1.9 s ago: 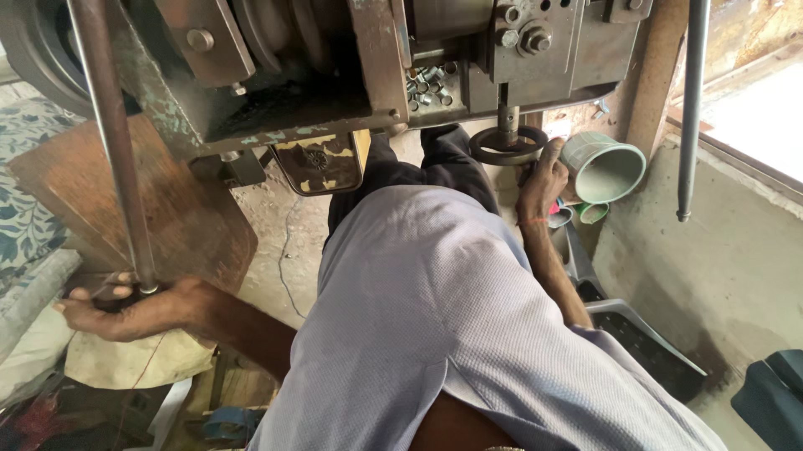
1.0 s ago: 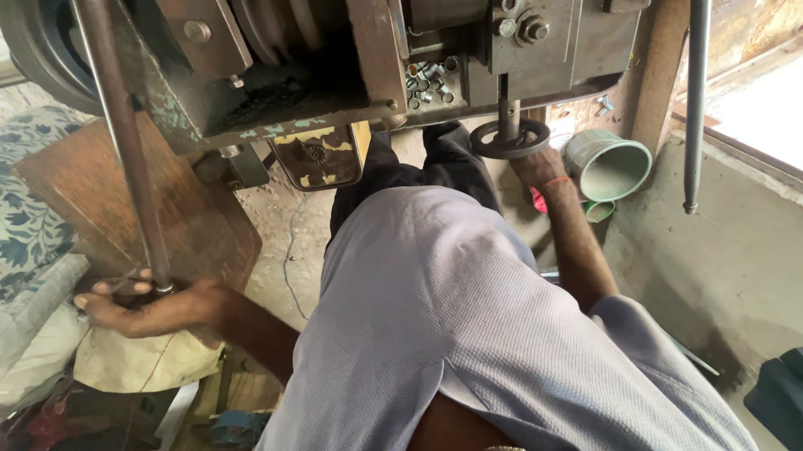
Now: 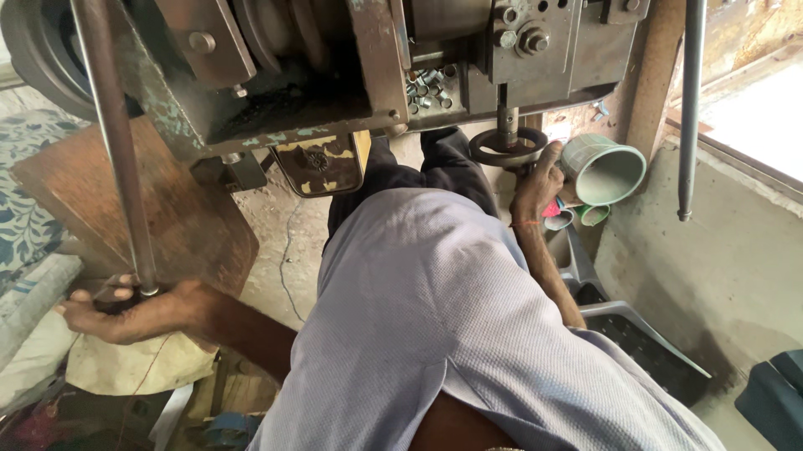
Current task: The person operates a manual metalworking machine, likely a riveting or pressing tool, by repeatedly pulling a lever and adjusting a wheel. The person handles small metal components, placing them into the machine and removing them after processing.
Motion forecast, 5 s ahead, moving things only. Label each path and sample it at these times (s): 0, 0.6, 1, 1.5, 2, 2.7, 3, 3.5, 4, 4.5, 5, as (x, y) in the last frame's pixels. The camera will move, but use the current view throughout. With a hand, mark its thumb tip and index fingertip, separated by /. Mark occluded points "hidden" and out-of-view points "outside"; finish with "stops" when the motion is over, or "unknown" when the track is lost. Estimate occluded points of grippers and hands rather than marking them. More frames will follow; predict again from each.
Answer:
left hand: (72, 315)/(77, 296) (71, 314)/(89, 296) (82, 314)/(96, 296) (64, 311)/(87, 295) (67, 316)/(86, 296) (67, 313)/(84, 294) (94, 323)/(87, 300) (61, 312)/(78, 293) (65, 317)/(85, 295) (70, 312)/(86, 293) (69, 311)/(85, 294)
right hand: (561, 145)/(522, 150) (516, 151)/(513, 145) (497, 153)/(494, 144) (525, 153)/(518, 147) (558, 145)/(519, 151) (525, 156)/(522, 165) (484, 155)/(480, 148) (528, 164)/(520, 153) (547, 144)/(514, 155) (494, 158)/(495, 181) (472, 174)/(471, 173)

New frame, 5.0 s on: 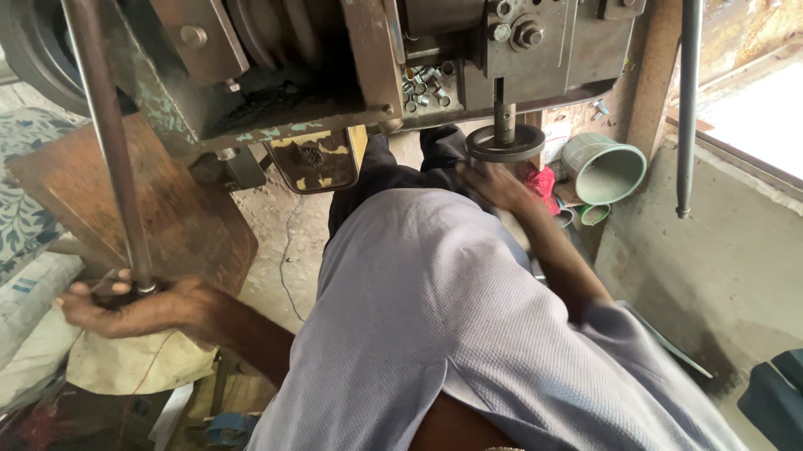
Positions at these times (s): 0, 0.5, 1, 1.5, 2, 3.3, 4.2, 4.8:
right hand: (472, 171)/(471, 171) (499, 171)/(493, 164) (537, 143)/(508, 159) (532, 146)/(509, 167) (496, 174)/(490, 178) (560, 140)/(519, 154) (466, 181)/(459, 166) (523, 153)/(519, 147)

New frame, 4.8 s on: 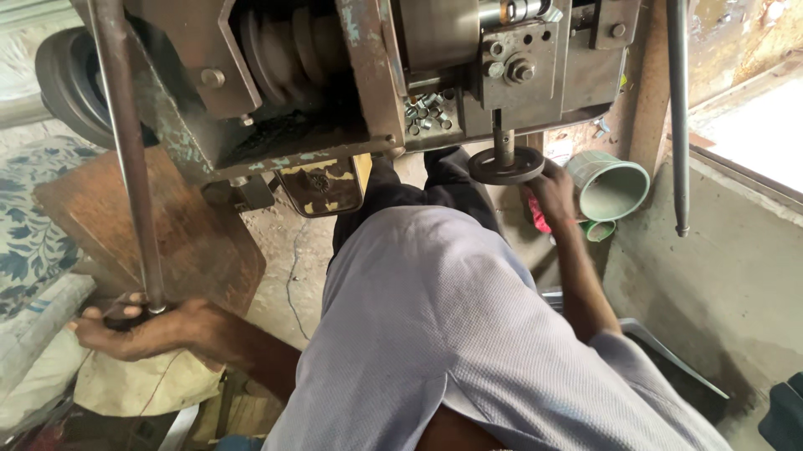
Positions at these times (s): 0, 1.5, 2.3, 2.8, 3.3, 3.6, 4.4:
right hand: (526, 172)/(522, 166) (490, 196)/(485, 199) (485, 169)/(487, 171) (560, 164)/(520, 177) (475, 175)/(479, 180) (521, 192)/(512, 198) (513, 171)/(510, 161)

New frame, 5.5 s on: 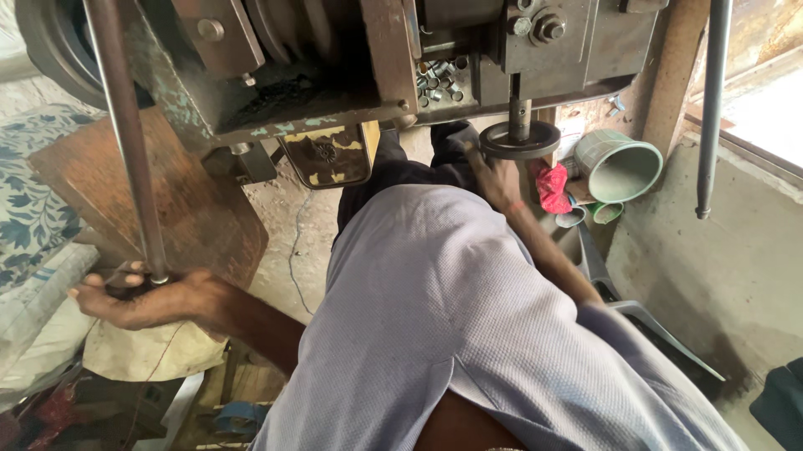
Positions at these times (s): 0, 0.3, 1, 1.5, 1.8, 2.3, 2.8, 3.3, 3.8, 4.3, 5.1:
left hand: (77, 299)/(93, 283) (77, 295)/(96, 280) (75, 294)/(94, 276) (71, 297)/(91, 279) (72, 299)/(99, 282) (76, 294)/(99, 283) (97, 297)/(110, 279) (68, 300)/(89, 281) (73, 295)/(96, 281) (76, 298)/(98, 281) (79, 297)/(90, 280)
right hand: (476, 150)/(485, 157) (531, 163)/(522, 170) (529, 161)/(522, 153) (564, 140)/(526, 154) (578, 139)/(534, 145) (499, 144)/(502, 139) (519, 151)/(512, 136) (521, 150)/(523, 154) (569, 138)/(532, 138) (496, 152)/(497, 165) (496, 143)/(496, 140)

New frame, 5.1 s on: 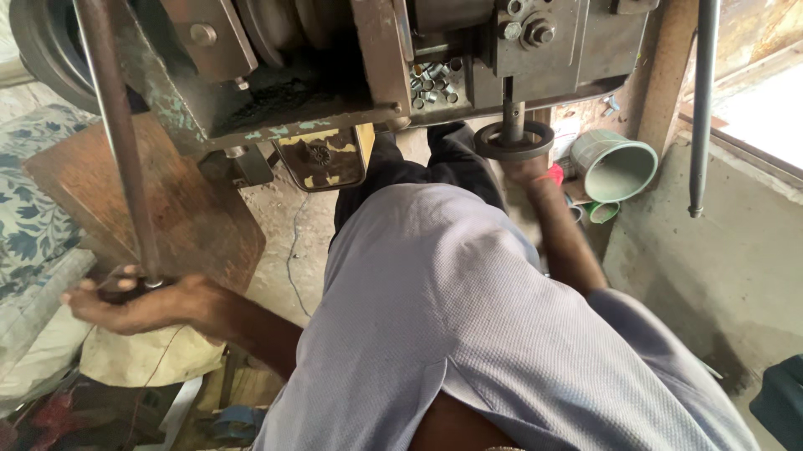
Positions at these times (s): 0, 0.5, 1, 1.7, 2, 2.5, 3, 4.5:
right hand: (492, 146)/(491, 142) (478, 158)/(477, 163) (570, 138)/(528, 146) (533, 169)/(522, 179) (506, 150)/(503, 141) (511, 142)/(508, 133) (567, 135)/(524, 144) (534, 137)/(535, 134)

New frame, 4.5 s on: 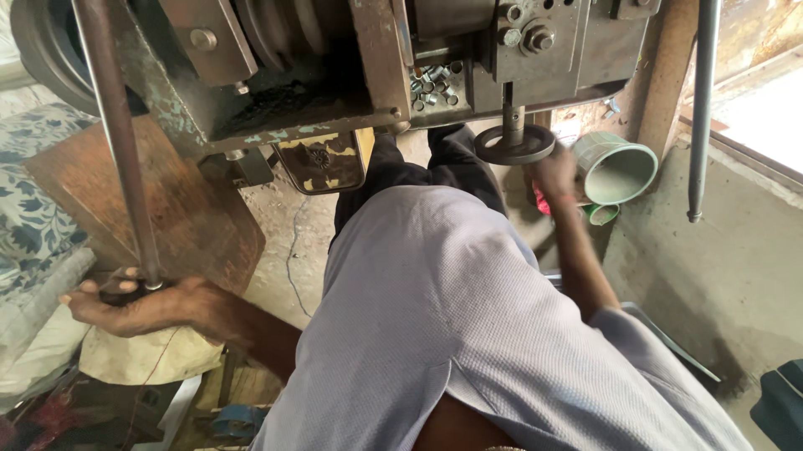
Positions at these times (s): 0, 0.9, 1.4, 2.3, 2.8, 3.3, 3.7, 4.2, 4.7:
left hand: (70, 307)/(88, 287) (72, 302)/(93, 287) (64, 304)/(86, 290) (71, 305)/(84, 290) (70, 299)/(89, 284) (66, 305)/(89, 292) (91, 311)/(94, 292) (75, 304)/(90, 288) (80, 306)/(85, 290)
right hand: (538, 139)/(538, 136) (510, 154)/(503, 166) (487, 172)/(485, 177) (489, 156)/(484, 165) (573, 141)/(531, 152) (504, 149)/(504, 142) (495, 152)/(494, 149) (538, 154)/(531, 139) (567, 143)/(529, 141)

